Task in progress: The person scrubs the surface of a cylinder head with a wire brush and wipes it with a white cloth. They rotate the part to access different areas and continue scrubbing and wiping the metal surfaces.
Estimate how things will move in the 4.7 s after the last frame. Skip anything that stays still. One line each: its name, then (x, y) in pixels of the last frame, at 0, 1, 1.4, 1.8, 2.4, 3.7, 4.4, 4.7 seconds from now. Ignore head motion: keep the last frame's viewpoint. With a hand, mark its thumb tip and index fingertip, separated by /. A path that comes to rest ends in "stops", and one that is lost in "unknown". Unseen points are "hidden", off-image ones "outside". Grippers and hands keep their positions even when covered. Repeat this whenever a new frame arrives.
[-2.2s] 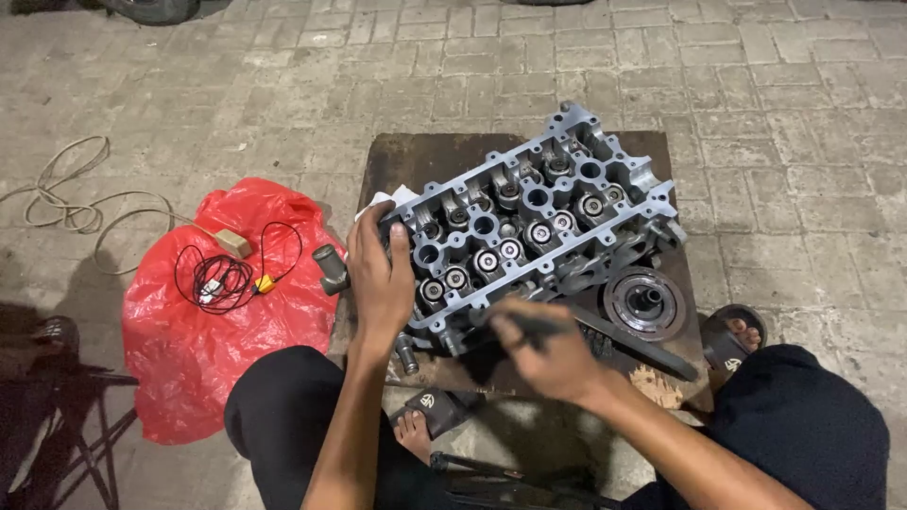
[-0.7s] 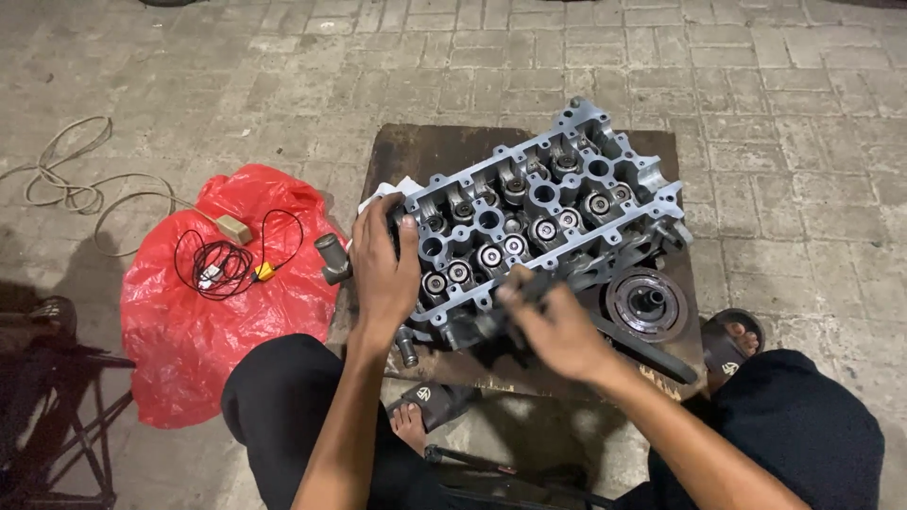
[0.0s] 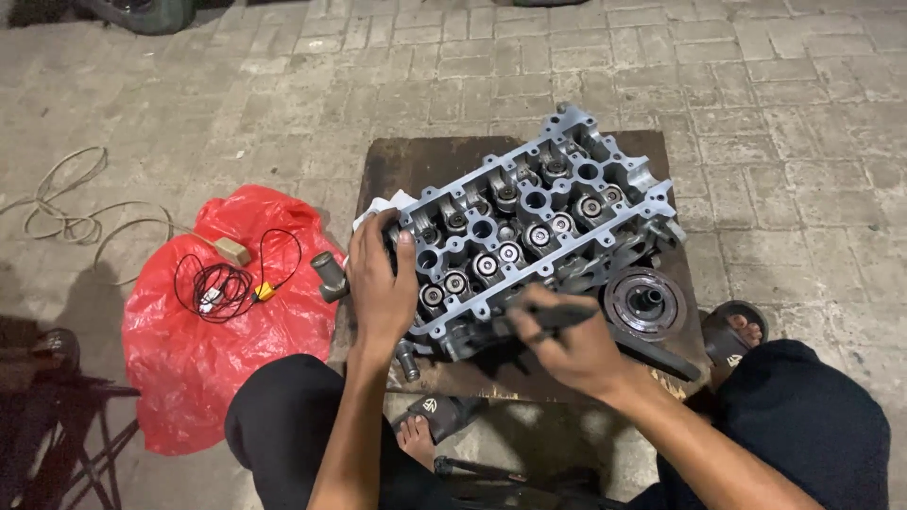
wide dark-handled paintbrush: (527, 322) (503, 394) (507, 307) (522, 385) (535, 325) (473, 393) (498, 384) (519, 368)
right hand: (512, 319)/(515, 329) (470, 379)/(484, 367) (489, 299)/(490, 324) (504, 394)/(489, 368) (515, 314)/(514, 334) (500, 363)/(467, 352) (487, 361)/(481, 356) (496, 367)/(483, 349)

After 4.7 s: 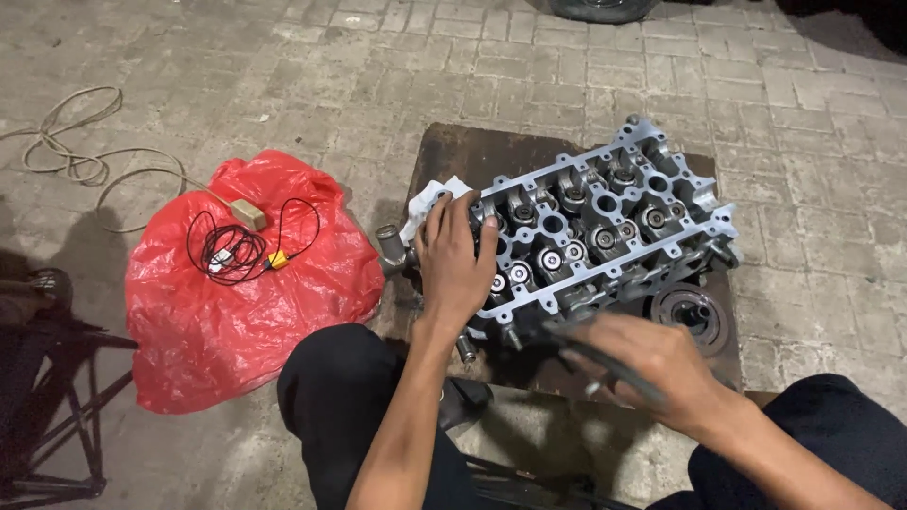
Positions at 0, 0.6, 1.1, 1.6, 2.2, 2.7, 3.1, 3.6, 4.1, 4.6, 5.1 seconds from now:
wide dark-handled paintbrush: (601, 360) (559, 373) (583, 386) (614, 415) (594, 403) (547, 392) (632, 374) (574, 392) (577, 394) (625, 370) (730, 222)
thin metal-handled brush: (597, 384) (579, 389) (566, 393) hidden hidden (536, 388) hidden hidden hidden hidden hidden
right hand: (574, 357)/(565, 337) (545, 352)/(547, 329) (576, 352)/(545, 337) (585, 398)/(578, 373) (558, 384)/(550, 359) (530, 363)/(535, 345) (605, 371)/(604, 362) (578, 375)/(541, 341) (548, 368)/(541, 353) (609, 370)/(598, 348) (675, 206)/(661, 191)

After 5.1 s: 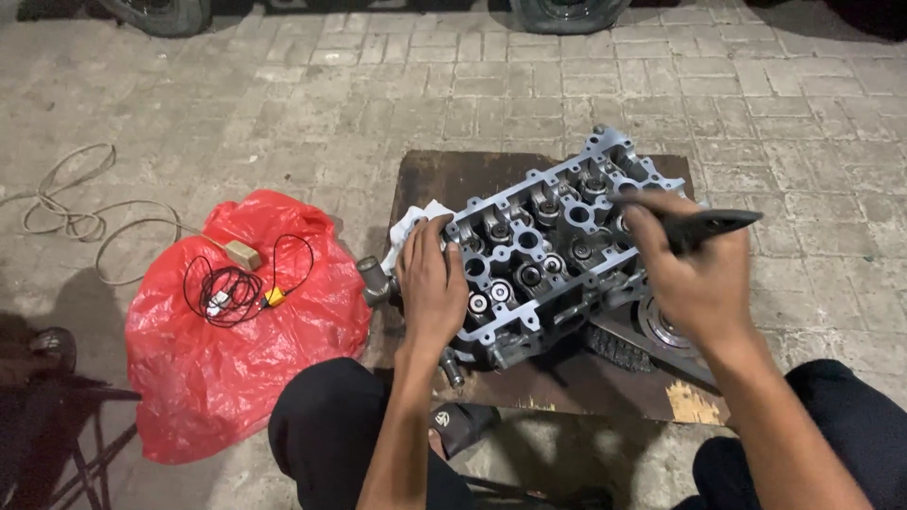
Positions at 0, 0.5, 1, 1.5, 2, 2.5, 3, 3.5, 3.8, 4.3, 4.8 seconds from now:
wide dark-handled paintbrush: (687, 227) (562, 198) (576, 195) stops
thin metal-handled brush: hidden hidden (663, 208) (679, 298) (567, 346) (562, 336) (585, 350) (534, 355) (542, 354) (596, 360) (561, 357)
right hand: (631, 216)/(618, 203) (560, 221)/(557, 192) (645, 210)/(645, 191) (694, 271)/(650, 294) (553, 355)/(543, 340) (557, 330)/(552, 348) (569, 348)/(560, 346) (539, 381)/(527, 356) (524, 348)/(520, 353) (583, 346)/(565, 362) (552, 346)/(545, 363)

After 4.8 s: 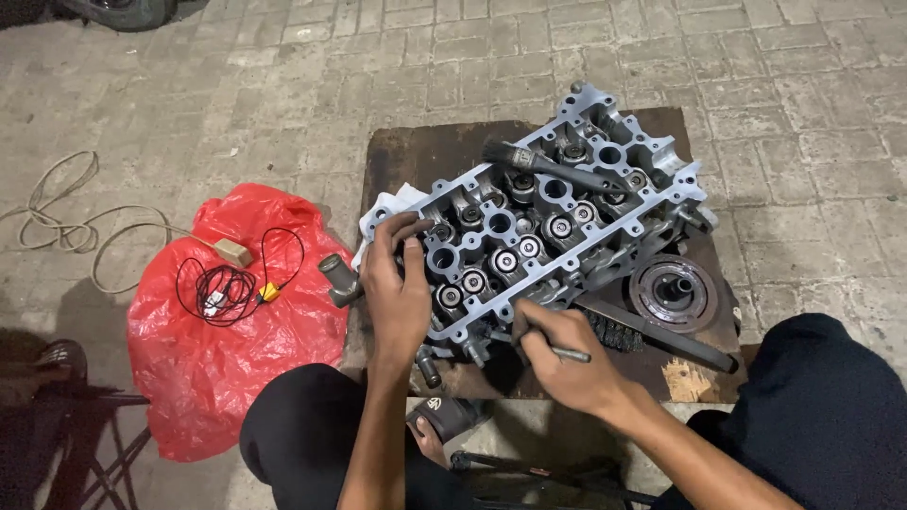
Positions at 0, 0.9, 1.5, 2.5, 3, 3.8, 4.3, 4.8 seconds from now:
thin metal-handled brush: (541, 347) (530, 365) (568, 330) (564, 336) (535, 368) (563, 355) (560, 366) (529, 370)
right hand: (531, 336)/(524, 355) (503, 351)/(506, 368) (560, 314)/(534, 311) (569, 318)/(561, 348) (530, 353)/(520, 367) (563, 331)/(531, 340) (550, 347)/(529, 354) (503, 346)/(502, 350)

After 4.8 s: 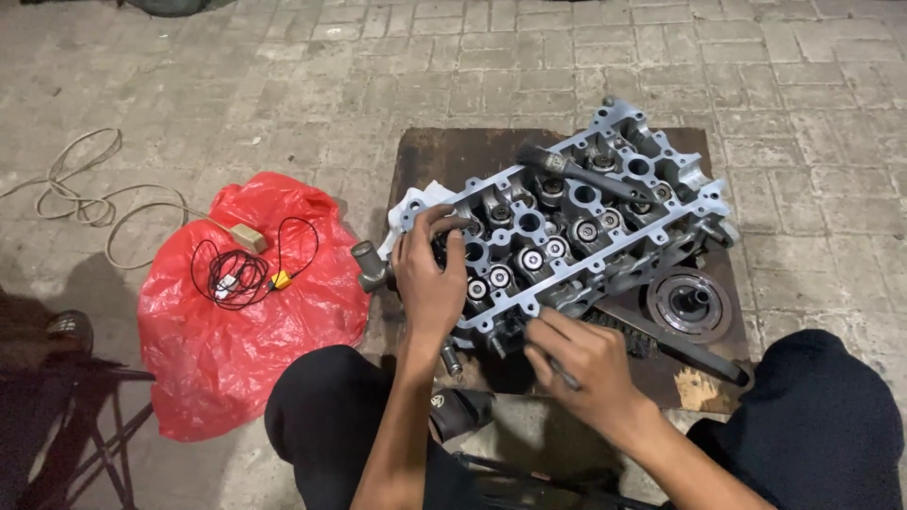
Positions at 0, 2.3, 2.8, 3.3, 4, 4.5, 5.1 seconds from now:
wide dark-handled paintbrush: (581, 173) (581, 173) (581, 173) (581, 173) (581, 173) (608, 185) (593, 360)
thin metal-handled brush: (554, 366) hidden (749, 333) (699, 307) (711, 283) (729, 300) (628, 394)
left hand: (454, 232)/(451, 212) (464, 232)/(455, 204) (461, 236)/(457, 211) (477, 244)/(481, 225) (502, 215)/(500, 193) (580, 192)/(600, 180) (415, 214)/(428, 215)

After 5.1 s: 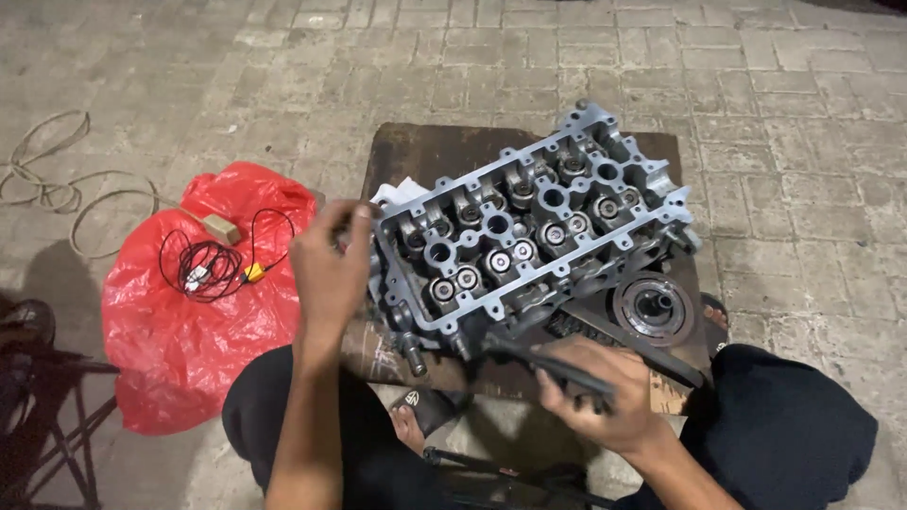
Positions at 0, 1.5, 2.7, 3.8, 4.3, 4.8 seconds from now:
wide dark-handled paintbrush: (546, 364) (510, 316) (494, 353) (536, 305) (492, 341) (555, 315)
thin metal-handled brush: (578, 398) hidden hidden (546, 378) stops
left hand: (371, 214)/(386, 215) (423, 233)/(411, 207) stops
right hand: (541, 379)/(543, 356) (499, 314)/(490, 328) (485, 352)/(479, 342) (559, 280)/(549, 297) (482, 344)/(478, 335) (565, 310)/(558, 317)

